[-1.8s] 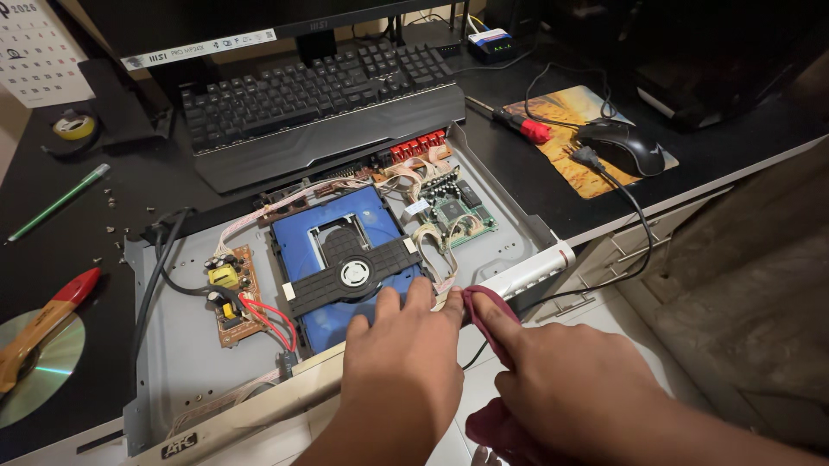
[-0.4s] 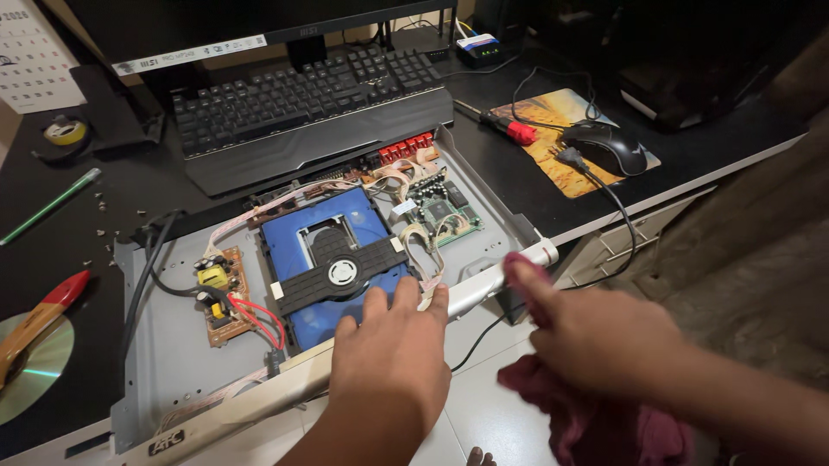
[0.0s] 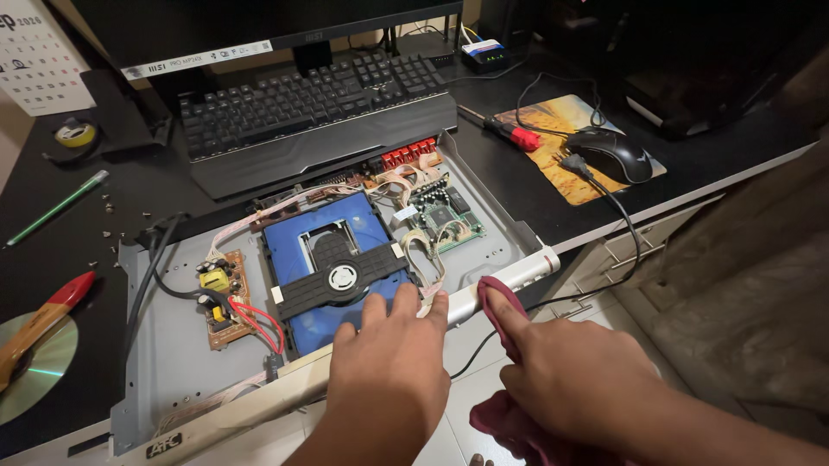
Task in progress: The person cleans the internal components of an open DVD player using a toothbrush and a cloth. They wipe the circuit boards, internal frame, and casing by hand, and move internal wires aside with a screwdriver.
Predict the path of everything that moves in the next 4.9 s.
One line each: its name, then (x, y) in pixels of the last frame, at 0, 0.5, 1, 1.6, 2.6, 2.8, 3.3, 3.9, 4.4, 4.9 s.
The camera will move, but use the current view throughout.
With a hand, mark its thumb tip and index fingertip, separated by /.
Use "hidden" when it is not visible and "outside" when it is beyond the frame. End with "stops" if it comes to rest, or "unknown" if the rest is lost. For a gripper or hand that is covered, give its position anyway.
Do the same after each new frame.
maroon cleaning cloth: (516, 408) (545, 403) (566, 418) (522, 392) (549, 406) (555, 413) (530, 400) (522, 392) (506, 392) (525, 395)
left hand: (420, 370)/(435, 301) (427, 363)/(434, 295) (432, 372)/(435, 297) (423, 368)/(434, 300) (433, 365)/(439, 288) (431, 366)/(439, 294) (433, 357)/(444, 290) (437, 362)/(438, 298) (424, 363)/(435, 298) (436, 365)/(438, 292)
right hand: (512, 378)/(498, 300) (495, 331)/(486, 258) (510, 354)/(494, 275) (522, 373)/(504, 299) (506, 355)/(487, 276) (517, 363)/(492, 282) (523, 368)/(502, 298) (499, 352)/(480, 266) (513, 386)/(492, 294) (484, 336)/(477, 252)

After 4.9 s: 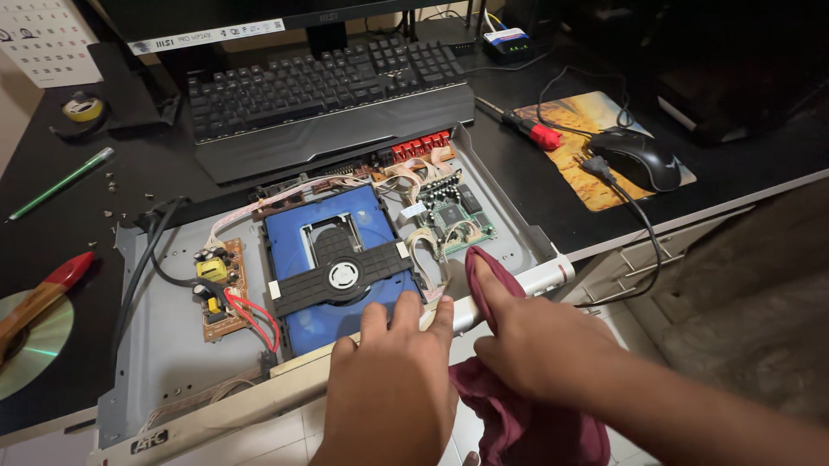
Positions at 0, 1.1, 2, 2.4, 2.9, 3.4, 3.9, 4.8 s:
maroon cleaning cloth: (528, 414) (542, 412) (580, 403) (595, 415) (574, 392) (598, 414) (609, 442) (628, 402)
left hand: (437, 375)/(443, 299) (439, 382)/(449, 299) (491, 381)/(483, 294) (509, 385)/(486, 292) (436, 406)/(411, 328) (410, 444)/(387, 342) (409, 464)/(386, 363) (434, 440)/(393, 346)
right hand: (489, 348)/(487, 258) (502, 354)/(502, 265) (530, 347)/(517, 265) (580, 376)/(553, 289) (565, 364)/(559, 286) (548, 358)/(545, 313) (578, 397)/(566, 360) (585, 352)/(572, 267)

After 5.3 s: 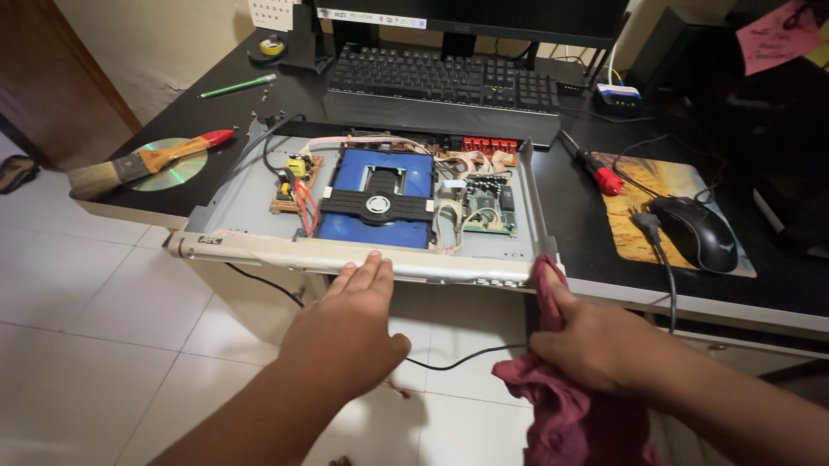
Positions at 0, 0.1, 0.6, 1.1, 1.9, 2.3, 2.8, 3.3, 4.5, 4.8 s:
maroon cleaning cloth: (576, 408) (576, 403) (592, 414) (559, 386) (548, 370) (535, 370) (550, 360) (518, 357) (444, 307) (454, 306)
left hand: (393, 342)/(384, 258) (397, 339)/(381, 260) (402, 346)/(378, 269) (396, 347)/(375, 267) (381, 353)/(374, 273) (382, 347)/(373, 269) (375, 350)/(373, 265) (367, 354)/(371, 268) (375, 326)/(394, 284) (377, 326)/(394, 284)
right hand: (536, 342)/(560, 274) (535, 328)/(557, 260) (547, 351)/(567, 273) (562, 376)/(578, 297) (533, 319)/(559, 249) (536, 348)/(570, 278) (519, 295)/(547, 242) (518, 356)/(560, 280) (449, 338)/(449, 274) (451, 335)/(452, 275)

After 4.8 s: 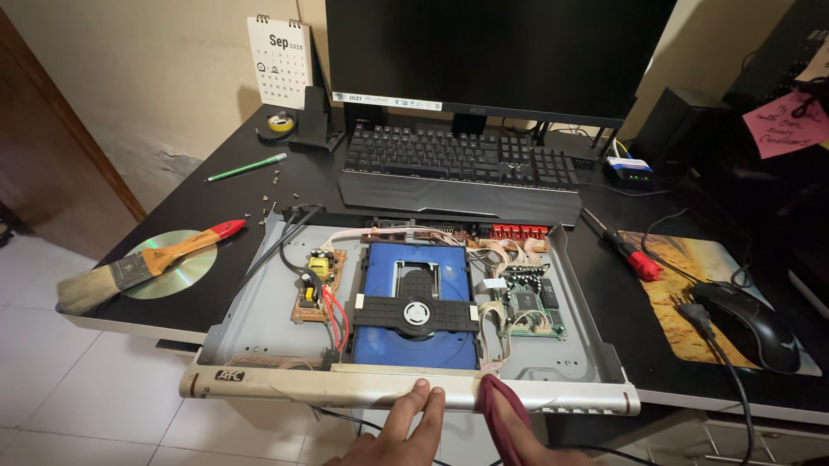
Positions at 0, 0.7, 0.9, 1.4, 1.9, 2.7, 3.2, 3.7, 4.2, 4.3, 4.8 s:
maroon cleaning cloth: (500, 414) (474, 395) (478, 412) (498, 433) (467, 413) (458, 413) (470, 424) (444, 400) (458, 384) (429, 374) (353, 361)
left hand: (426, 456)/(437, 396) outside/(432, 394) outside/(429, 392) outside/(427, 398) outside/(428, 400) outside/(426, 397) outside/(424, 398) outside/(422, 393) (367, 465)/(340, 372) outside/(335, 376) (335, 453)/(316, 362)
right hand: (500, 451)/(495, 376) outside/(474, 352) outside/(478, 358) outside/(493, 399) outside/(464, 366) outside/(454, 362) outside/(464, 385) (453, 465)/(439, 355) (463, 395)/(448, 333) (425, 412)/(425, 344) (356, 422)/(351, 341)

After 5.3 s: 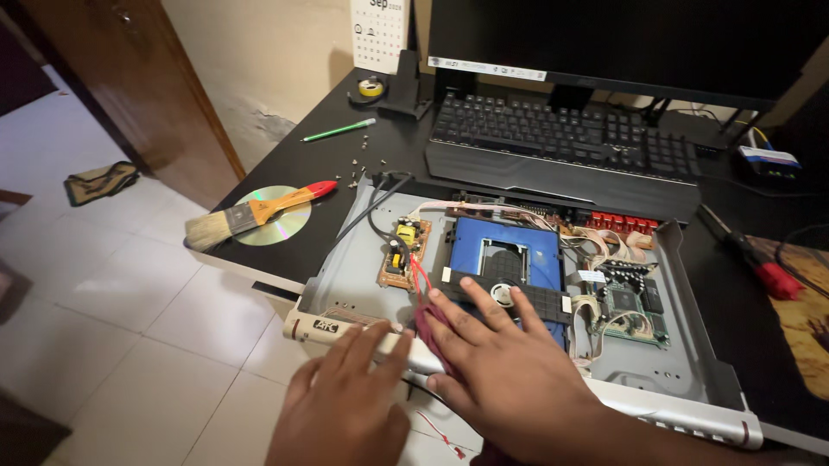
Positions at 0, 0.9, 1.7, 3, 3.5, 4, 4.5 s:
maroon cleaning cloth: (431, 334) (448, 351) (313, 316) (473, 351) (421, 338) (385, 330) (313, 301)
left hand: (388, 413)/(400, 334) (314, 408)/(302, 304) (319, 395)/(300, 297) (313, 399)/(295, 306) (322, 399)/(293, 306) (323, 399)/(300, 309) (317, 382)/(288, 295)
right hand: (433, 384)/(428, 313) (461, 414)/(443, 347) (309, 380)/(315, 310) (535, 439)/(469, 340) (480, 413)/(430, 333) (434, 400)/(390, 327) (370, 375)/(313, 297)

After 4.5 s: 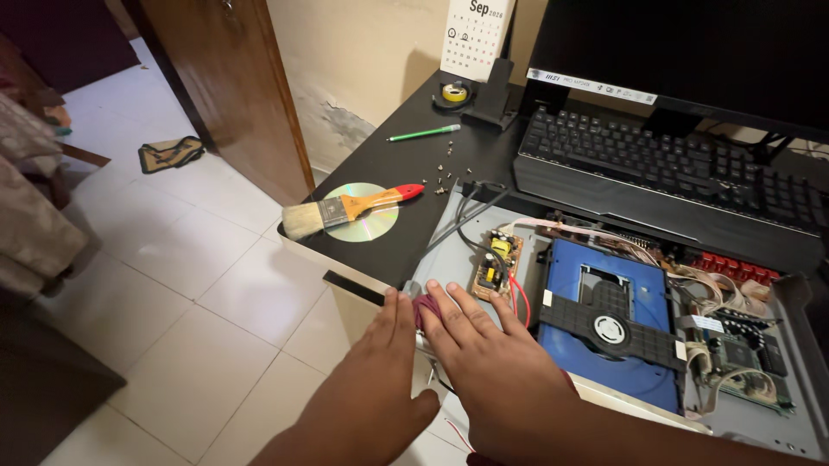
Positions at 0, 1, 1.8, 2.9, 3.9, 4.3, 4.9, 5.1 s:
maroon cleaning cloth: (426, 311) (413, 296) (443, 371) (445, 355) outside outside outside outside
left hand: (426, 394)/(398, 300) (403, 369)/(393, 294) (390, 301)/(393, 275) (390, 300)/(410, 304) (403, 303)/(395, 309) (410, 300)/(389, 268) (502, 411)/(498, 362) (497, 402)/(505, 355)
right hand: (476, 396)/(431, 306) (431, 381)/(412, 289) (433, 297)/(420, 280) (426, 269)/(417, 270) (571, 386)/(555, 380) (585, 377)/(564, 362) (573, 388)/(568, 383) (566, 389)/(558, 370)

